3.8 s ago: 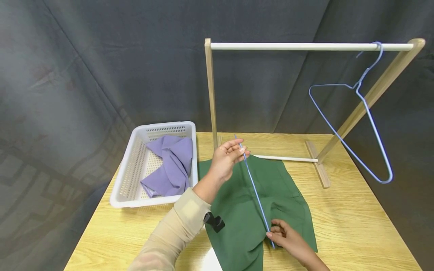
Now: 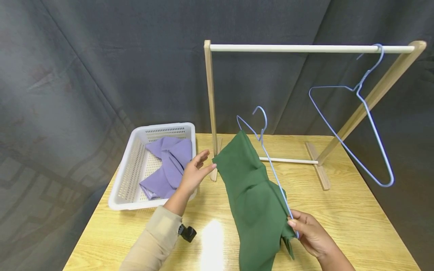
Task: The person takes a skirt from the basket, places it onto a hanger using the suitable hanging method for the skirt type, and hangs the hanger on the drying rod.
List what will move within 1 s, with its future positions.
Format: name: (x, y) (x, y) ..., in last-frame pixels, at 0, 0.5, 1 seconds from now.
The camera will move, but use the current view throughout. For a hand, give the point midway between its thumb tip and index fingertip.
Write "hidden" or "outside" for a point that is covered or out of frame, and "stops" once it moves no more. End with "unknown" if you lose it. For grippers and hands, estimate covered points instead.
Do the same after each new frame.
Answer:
left hand: (213, 158) (206, 159) (199, 160)

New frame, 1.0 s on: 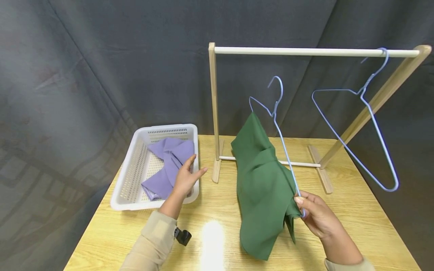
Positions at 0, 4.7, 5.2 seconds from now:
left hand: (202, 162) (180, 157) (176, 157)

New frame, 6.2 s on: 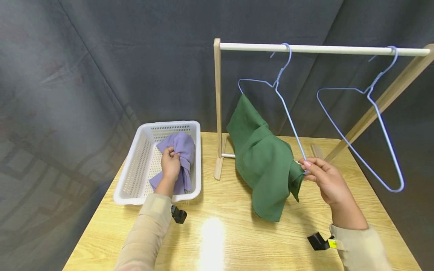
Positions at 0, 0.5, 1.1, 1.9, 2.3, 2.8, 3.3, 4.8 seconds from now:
green skirt: (264, 157) (262, 157) (266, 157) (264, 141) stops
purple skirt: (178, 162) (180, 161) (183, 159) (188, 156) (191, 155) (194, 154) (198, 154) (210, 156)
left hand: (177, 151) (177, 149) (178, 147) (181, 144) (184, 143) (186, 143) (189, 143) (199, 143)
right hand: (308, 164) (316, 162) (323, 162) (325, 168) (322, 170) (317, 172) (315, 172) (306, 175)

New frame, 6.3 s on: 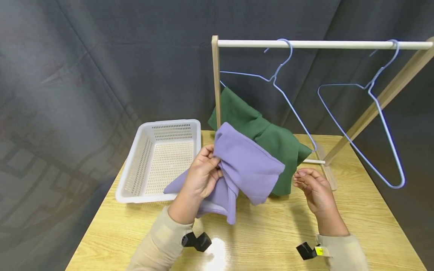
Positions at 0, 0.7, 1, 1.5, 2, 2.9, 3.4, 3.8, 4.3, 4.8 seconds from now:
purple skirt: (236, 172) (242, 182) (243, 184) (244, 185) (242, 187) (243, 199) (243, 201) (243, 205) (244, 208) (251, 207)
left hand: (221, 154) (232, 164) (235, 164) (236, 166) (234, 169) (238, 187) (236, 186) (239, 188) (238, 196) (236, 196)
right hand: (305, 174) (290, 176) (288, 177) (289, 180) unknown

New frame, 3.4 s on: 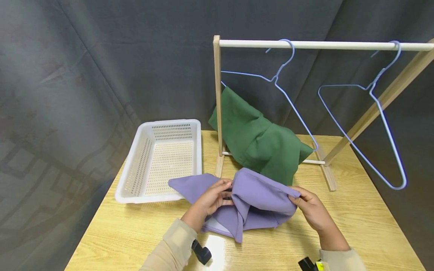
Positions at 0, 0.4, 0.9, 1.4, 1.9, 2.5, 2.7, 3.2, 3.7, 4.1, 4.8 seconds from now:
purple skirt: (244, 202) (244, 206) (245, 208) (252, 207) (256, 209) (263, 204) (265, 202) (271, 202) (278, 200) (278, 201) (276, 205)
left hand: (237, 186) (240, 188) (239, 196) (237, 196) (234, 214) (224, 195) (225, 191) (222, 190) (220, 183) stops
right hand: (291, 195) (291, 201) (295, 203) unknown

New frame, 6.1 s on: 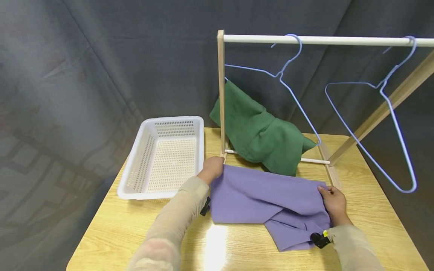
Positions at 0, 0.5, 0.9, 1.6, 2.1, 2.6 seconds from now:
left hand: (223, 166) (222, 163) (221, 167) (219, 175) (213, 187) (223, 203)

